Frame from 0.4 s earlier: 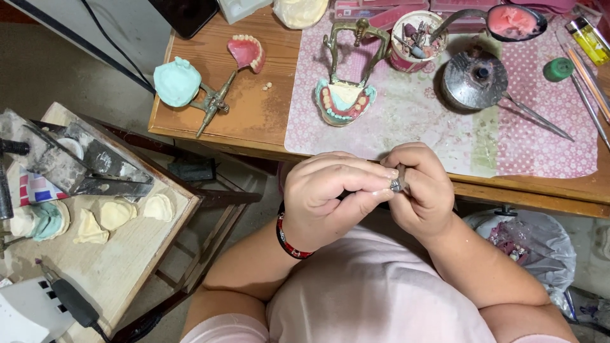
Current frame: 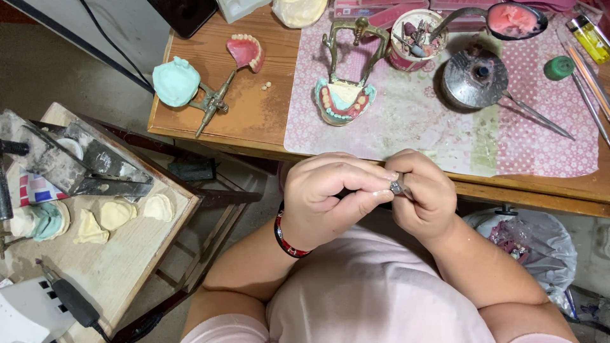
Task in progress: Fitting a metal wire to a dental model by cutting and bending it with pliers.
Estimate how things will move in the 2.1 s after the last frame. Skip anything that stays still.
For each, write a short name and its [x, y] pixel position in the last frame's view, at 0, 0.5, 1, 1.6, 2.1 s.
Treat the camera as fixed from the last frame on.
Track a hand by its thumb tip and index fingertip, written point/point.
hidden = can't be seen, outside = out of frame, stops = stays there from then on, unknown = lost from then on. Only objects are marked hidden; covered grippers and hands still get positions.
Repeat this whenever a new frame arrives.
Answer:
metal pliers: [400, 187] [399, 196] [421, 141] [402, 178] [390, 191]
short thin metal wire: [391, 188] [390, 193] [384, 177] [373, 178] [377, 188]
left hand: [390, 192]/[387, 190] [389, 197]/[384, 193] [378, 174]/[380, 176] [368, 180]/[366, 180] [375, 192]/[369, 189]
right hand: [393, 179]/[391, 191] [395, 182]/[396, 201] [391, 181]/[385, 172] [386, 189]/[374, 194] [381, 191]/[370, 198]

